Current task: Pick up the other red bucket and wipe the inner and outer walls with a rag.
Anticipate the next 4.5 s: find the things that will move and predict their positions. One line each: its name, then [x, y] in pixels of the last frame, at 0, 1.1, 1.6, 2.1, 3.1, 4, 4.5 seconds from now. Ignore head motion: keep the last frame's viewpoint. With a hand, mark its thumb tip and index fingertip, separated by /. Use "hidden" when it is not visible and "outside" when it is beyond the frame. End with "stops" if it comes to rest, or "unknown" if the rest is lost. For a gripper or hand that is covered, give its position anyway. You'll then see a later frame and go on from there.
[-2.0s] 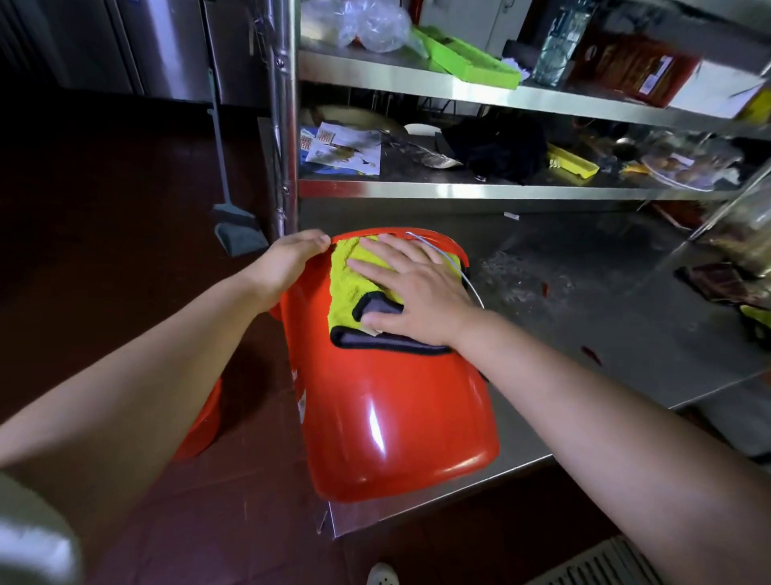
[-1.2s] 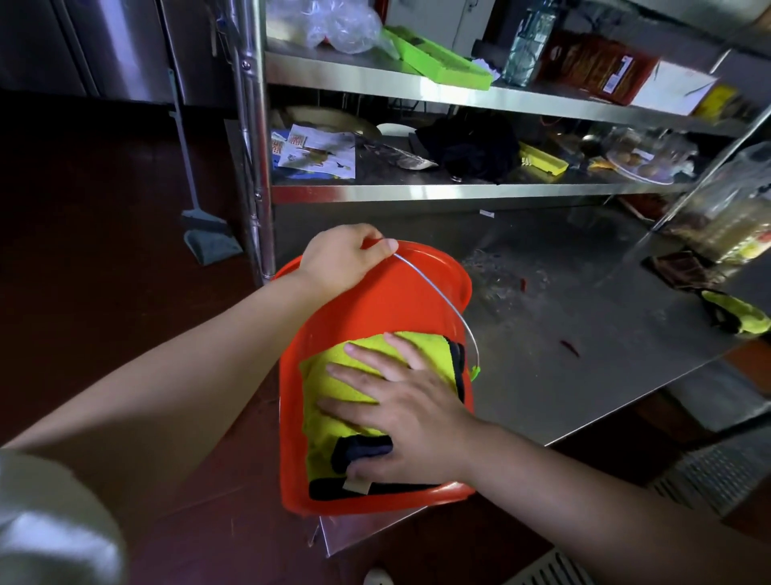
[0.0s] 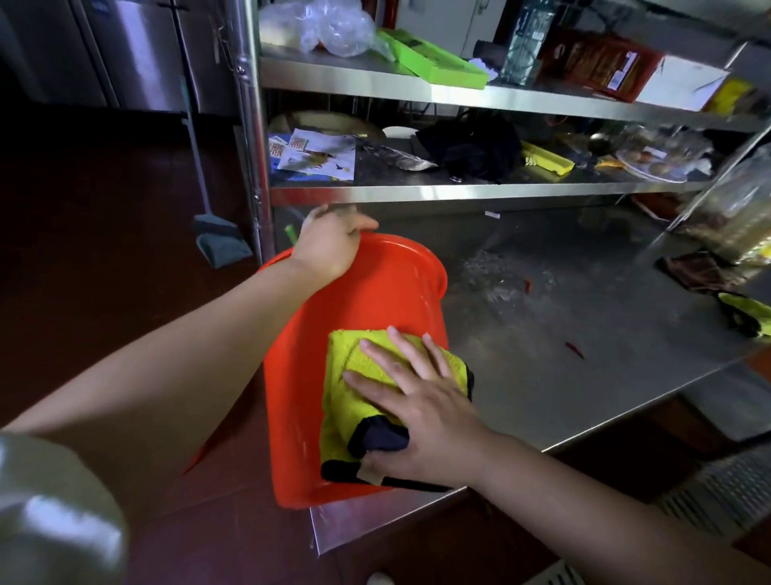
red plastic bucket with wire handle: [358, 368] [329, 367] [321, 372] [332, 382] [367, 369] [353, 359] [357, 362]
yellow rag with black trim: [389, 408] [357, 425] [338, 296] [346, 440] [386, 426] [371, 401] [372, 318]
left hand: [348, 227]/[374, 221] [306, 232]/[305, 241] [278, 243]/[283, 252] [337, 241]/[319, 250] [362, 234]/[352, 243] [311, 245]/[343, 231] [329, 230]/[334, 245]
right hand: [361, 458]/[343, 369] [331, 477]/[300, 398] [315, 312]/[299, 256] [313, 484]/[289, 408] [356, 479]/[331, 411] [344, 428]/[323, 382] [356, 322]/[344, 274]

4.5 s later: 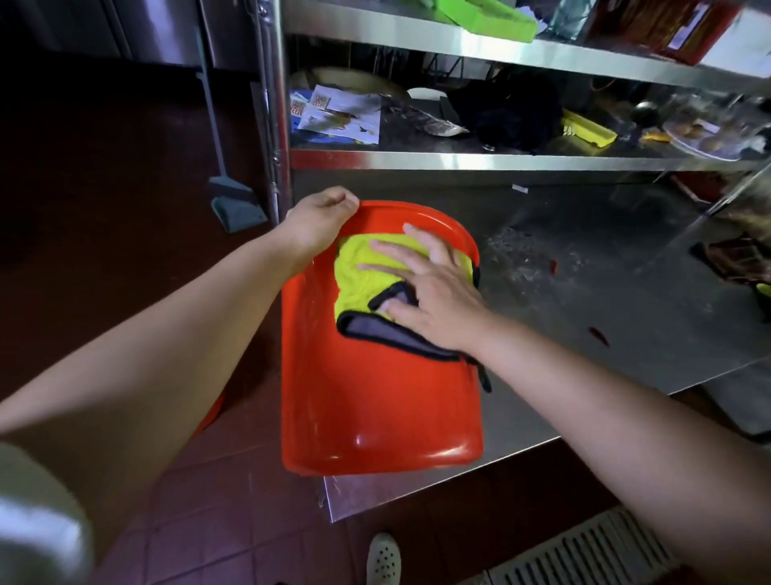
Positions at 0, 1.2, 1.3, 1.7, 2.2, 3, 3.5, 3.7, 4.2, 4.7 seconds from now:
red plastic bucket with wire handle: [381, 340] [369, 343] [368, 345] [362, 353] [388, 350] [377, 353] [365, 356] [363, 354] [366, 355] [378, 352]
yellow rag with black trim: [400, 296] [388, 261] [383, 268] [398, 420] [407, 269] [394, 367] [382, 317] [378, 408] [389, 303] [393, 368]
left hand: [357, 198]/[361, 214] [345, 202]/[346, 214] [339, 203]/[340, 218] [311, 214]/[322, 230] [315, 222]/[327, 229] [355, 203]/[350, 203] [323, 213]/[318, 238] [331, 217]/[348, 217] [332, 203]/[326, 231] [326, 203]/[324, 173]
right hand: [382, 299]/[372, 246] [369, 260]/[368, 206] [364, 273]/[361, 221] [379, 453]/[351, 403] [390, 266]/[387, 214] [374, 387]/[349, 349] [354, 331]/[337, 292] [362, 439]/[331, 394] [383, 306]/[358, 267] [384, 395]/[350, 359]

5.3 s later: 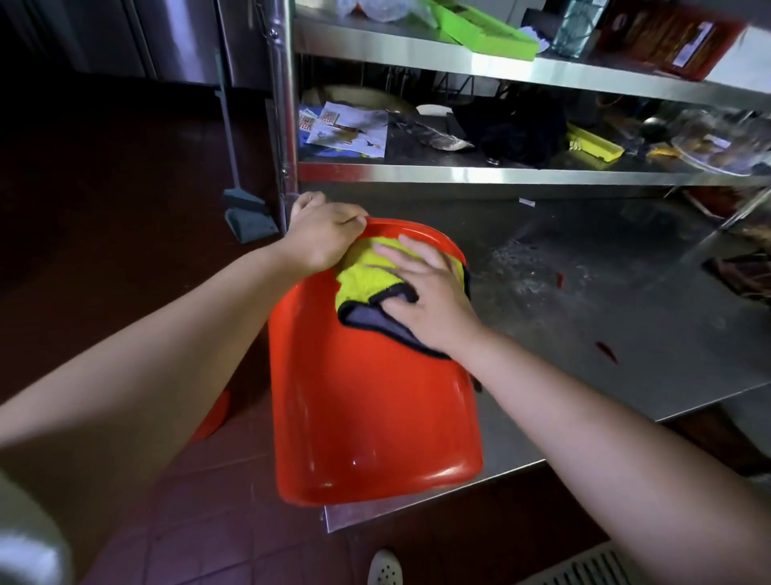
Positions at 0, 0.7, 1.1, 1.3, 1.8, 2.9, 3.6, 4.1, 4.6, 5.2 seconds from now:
red plastic bucket with wire handle: [373, 362] [356, 361] [338, 360] [354, 352] [347, 358] [370, 353] [355, 357] [344, 351] [342, 354] [341, 358]
yellow rag with black trim: [395, 296] [372, 442] [358, 314] [368, 269] [363, 440] [404, 427] [369, 284] [368, 409] [372, 267] [383, 428]
left hand: [361, 211]/[370, 214] [363, 211]/[350, 215] [311, 213]/[311, 221] [306, 213]/[313, 224] [296, 218]/[307, 237] [366, 205]/[353, 212] [302, 224]/[305, 237] [333, 203]/[325, 211] [326, 206]/[321, 214] [356, 209]/[322, 223]
right hand: [387, 297]/[367, 259] [356, 491]/[328, 444] [349, 321]/[323, 290] [360, 269]/[339, 235] [352, 483]/[314, 437] [395, 465]/[359, 420] [360, 291]/[342, 248] [356, 435]/[324, 395] [370, 267]/[366, 222] [380, 454]/[350, 408]

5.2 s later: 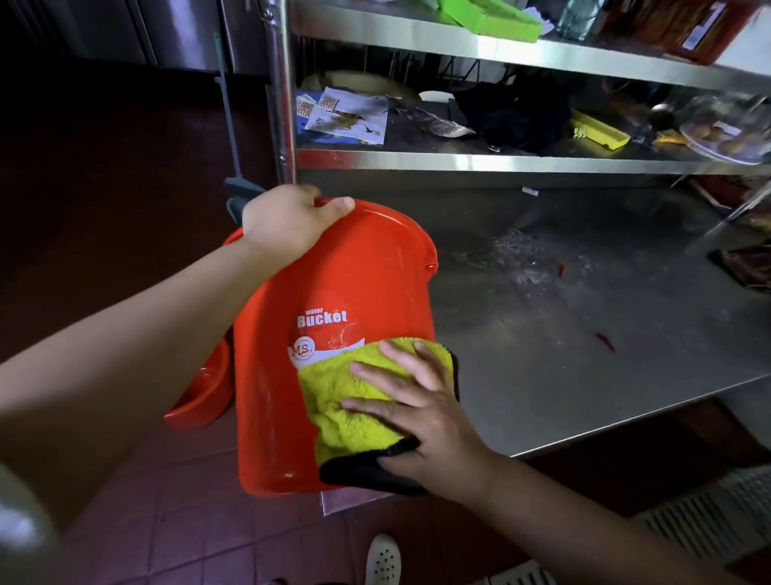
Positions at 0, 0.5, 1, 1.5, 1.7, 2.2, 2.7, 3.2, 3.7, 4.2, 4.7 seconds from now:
red plastic bucket with wire handle: [335, 344] [361, 335] [321, 341] [322, 339] [315, 341] [311, 338] [320, 340] [317, 339] [316, 344] [330, 342] [347, 345]
yellow rag with black trim: [375, 413] [375, 244] [309, 377] [341, 256] [331, 327] [329, 321] [351, 317] [340, 404] [415, 314] [351, 290] [455, 321]
left hand: [350, 195]/[317, 209] [339, 197]/[321, 214] [306, 200]/[307, 213] [310, 196]/[308, 214] [294, 194]/[297, 209] [279, 194]/[282, 214] [283, 219]/[274, 222] [284, 216]/[277, 215] [278, 237]/[275, 218] [294, 243]/[297, 226] [336, 231]/[324, 218]
right hand: [371, 439]/[342, 393] [383, 250]/[371, 207] [294, 419]/[262, 386] [349, 260]/[350, 210] [334, 339]/[318, 291] [341, 333]/[317, 294] [348, 325]/[339, 273] [329, 414]/[303, 372] [405, 303]/[398, 310] [297, 304]/[294, 255] [444, 314]/[438, 326]

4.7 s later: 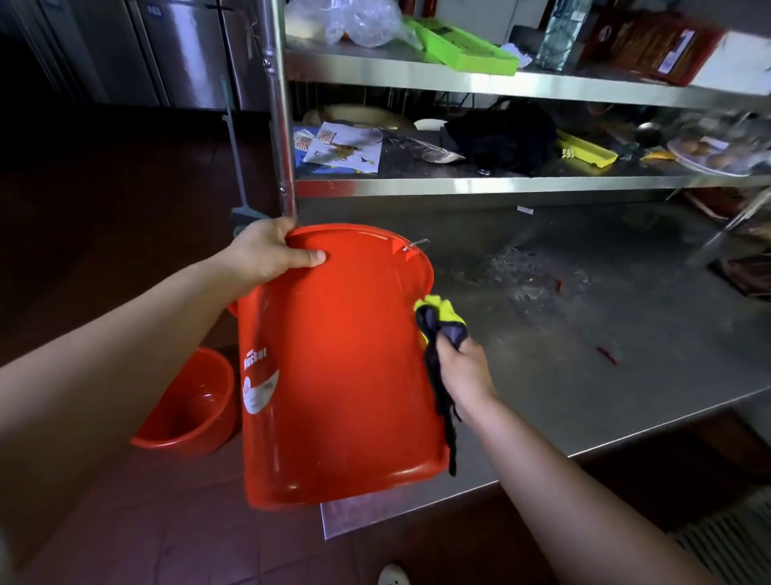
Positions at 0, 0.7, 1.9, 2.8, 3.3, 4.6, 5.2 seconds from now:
red plastic bucket with wire handle: [341, 364] [352, 331] [330, 277] [333, 263] [324, 268] [168, 508] [228, 497]
yellow rag with black trim: [441, 338] [419, 301] [412, 271] [454, 410] [466, 414] hidden hidden
left hand: [327, 257]/[316, 244] [347, 314]/[328, 280] [256, 301]/[268, 289] [269, 263]/[250, 277] [239, 293]/[234, 302] [91, 558]/[85, 543] [171, 542]/[169, 527]
right hand: [435, 331]/[429, 343] [419, 283]/[436, 296] [412, 265]/[424, 275] [422, 445]/[417, 408] [458, 284]/[443, 279] [235, 515]/[253, 494] [279, 515]/[291, 500]

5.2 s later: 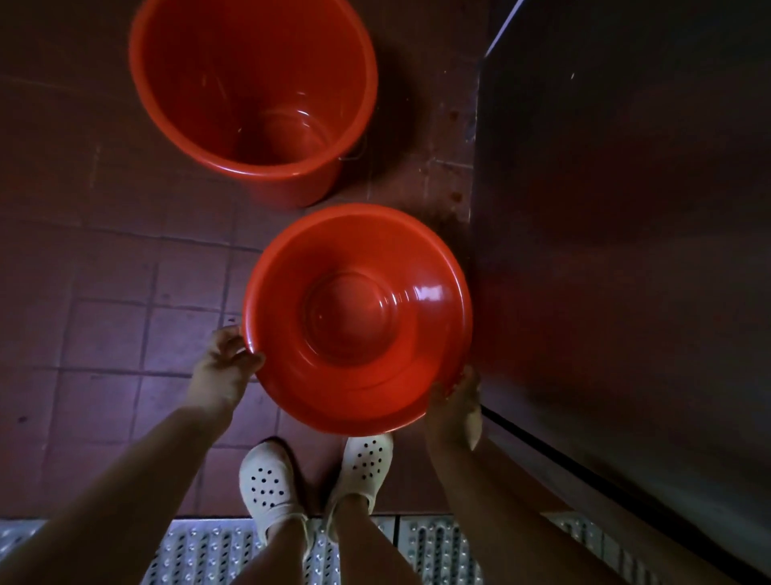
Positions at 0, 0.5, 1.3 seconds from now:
red plastic bucket with wire handle: [357, 318] [383, 320] [374, 284]
left hand: [259, 363]/[255, 335] [285, 363]/[287, 336] [211, 154]/[161, 133]
right hand: [441, 383]/[462, 365] [462, 387]/[460, 371] [297, 164]/[290, 140]

